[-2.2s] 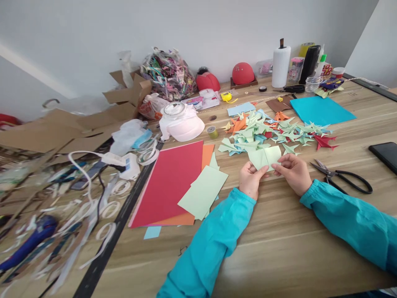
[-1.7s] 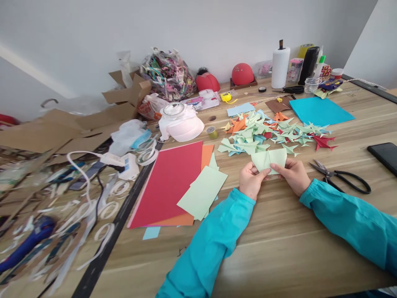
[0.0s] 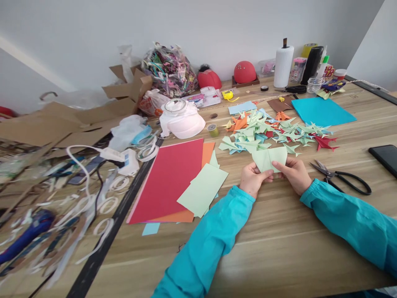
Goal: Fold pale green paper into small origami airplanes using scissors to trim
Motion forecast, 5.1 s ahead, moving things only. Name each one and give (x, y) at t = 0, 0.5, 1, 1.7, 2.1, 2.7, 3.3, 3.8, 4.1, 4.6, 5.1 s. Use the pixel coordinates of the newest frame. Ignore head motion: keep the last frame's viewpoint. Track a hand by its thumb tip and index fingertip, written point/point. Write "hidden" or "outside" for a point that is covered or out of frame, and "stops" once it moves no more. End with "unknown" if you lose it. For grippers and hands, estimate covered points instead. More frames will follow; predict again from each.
pale green folded paper: (270, 158) (267, 156) (267, 156) (270, 155) (273, 154) (275, 153) (276, 153) (278, 153) (276, 153) (276, 155) (278, 151)
left hand: (278, 170)/(270, 166) (275, 168)/(268, 164) (276, 169)/(269, 164) (274, 167)/(268, 166) (272, 166)/(264, 164) (272, 166)/(269, 162) (267, 164)/(261, 161) (274, 167)/(266, 165) (274, 167)/(266, 166) stops

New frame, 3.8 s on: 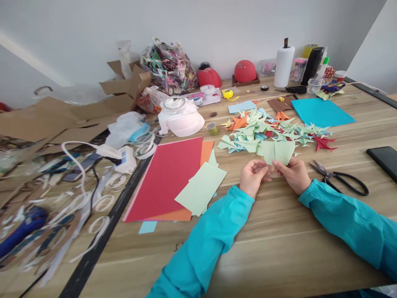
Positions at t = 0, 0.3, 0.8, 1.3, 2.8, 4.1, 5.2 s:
pale green folded paper: (277, 152) (276, 152) (275, 155) (277, 150) (262, 155) (269, 163) (266, 159)
left hand: (273, 166)/(266, 164) (273, 166)/(265, 165) (272, 167)/(266, 167) (273, 167)/(268, 166) (271, 164)/(269, 165) (280, 177)/(277, 175) (274, 170)/(270, 170)
right hand: (272, 164)/(277, 169) (271, 165)/(275, 168) (271, 167)/(274, 169) (273, 162)/(275, 165) (273, 161)/(275, 171) (270, 170)/(274, 181) (278, 156)/(278, 174)

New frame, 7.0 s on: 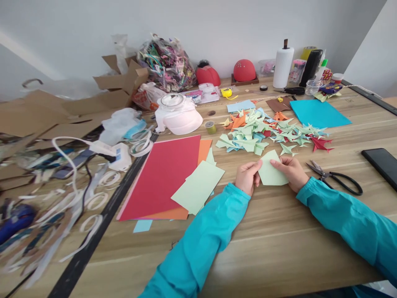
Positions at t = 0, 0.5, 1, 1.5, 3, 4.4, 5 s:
left hand: (263, 160)/(260, 173) (262, 161)/(262, 156) (262, 164)/(263, 159) (258, 161)/(262, 161) (263, 161)/(263, 162) (269, 167)/(271, 171) (269, 168)/(270, 172)
right hand: (271, 161)/(277, 168) (276, 156)/(283, 165) (277, 160)/(276, 158) (274, 161)/(274, 160) (273, 159)/(271, 166) (269, 167)/(271, 164) (270, 166)/(272, 168)

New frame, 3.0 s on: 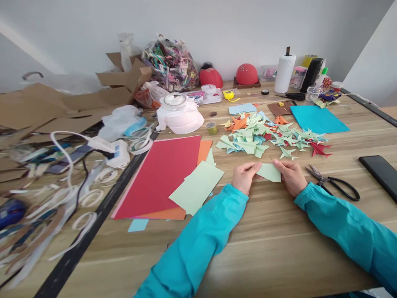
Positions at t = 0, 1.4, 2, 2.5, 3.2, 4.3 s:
pale green folded paper: (270, 172) (271, 174) (271, 176) (271, 173) (270, 164) (266, 155)
left hand: (263, 164)/(263, 165) (269, 170)/(271, 174) (269, 170)/(270, 175) (269, 169)/(266, 172) (271, 170)/(263, 172) (255, 163)/(259, 161)
right hand: (273, 162)/(271, 169) (269, 170)/(271, 167) (270, 169)/(271, 171) (271, 165)/(272, 167) (269, 170)/(270, 169) (273, 166)/(273, 150)

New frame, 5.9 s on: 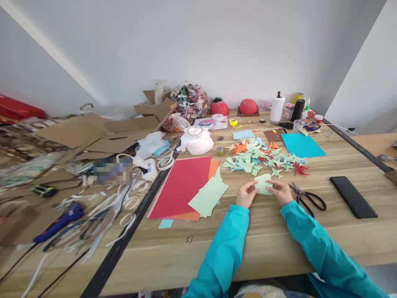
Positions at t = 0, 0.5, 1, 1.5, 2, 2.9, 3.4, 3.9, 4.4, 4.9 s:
pale green folded paper: (264, 185) (263, 183) (266, 191) (266, 191) (263, 200) stops
right hand: (266, 189)/(265, 182) (267, 188)/(266, 186) (268, 187)/(268, 187) (269, 184)/(266, 186) (267, 189)/(264, 191) (265, 191)/(263, 186) (264, 193)/(259, 189) (262, 194)/(261, 191) (261, 196)/(265, 197) (262, 192)/(264, 196)

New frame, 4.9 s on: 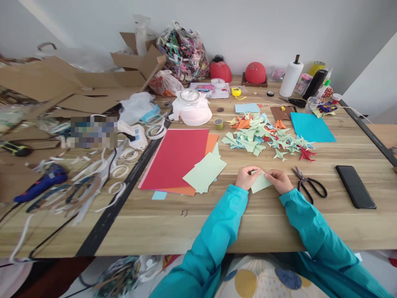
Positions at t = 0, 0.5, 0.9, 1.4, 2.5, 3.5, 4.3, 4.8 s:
left hand: (263, 171)/(262, 171) (262, 172)/(263, 172) (263, 172)/(264, 172) (264, 171)/(262, 175) (265, 173)/(263, 174) (265, 173)/(263, 175) (267, 177)/(262, 180) (264, 171)/(260, 177)
right hand: (264, 174)/(265, 179) (263, 177)/(266, 180) (264, 176)/(265, 179) (263, 177)/(265, 180) (263, 178)/(268, 181) (264, 178)/(268, 182) (264, 179)/(267, 185) (264, 177)/(272, 183)

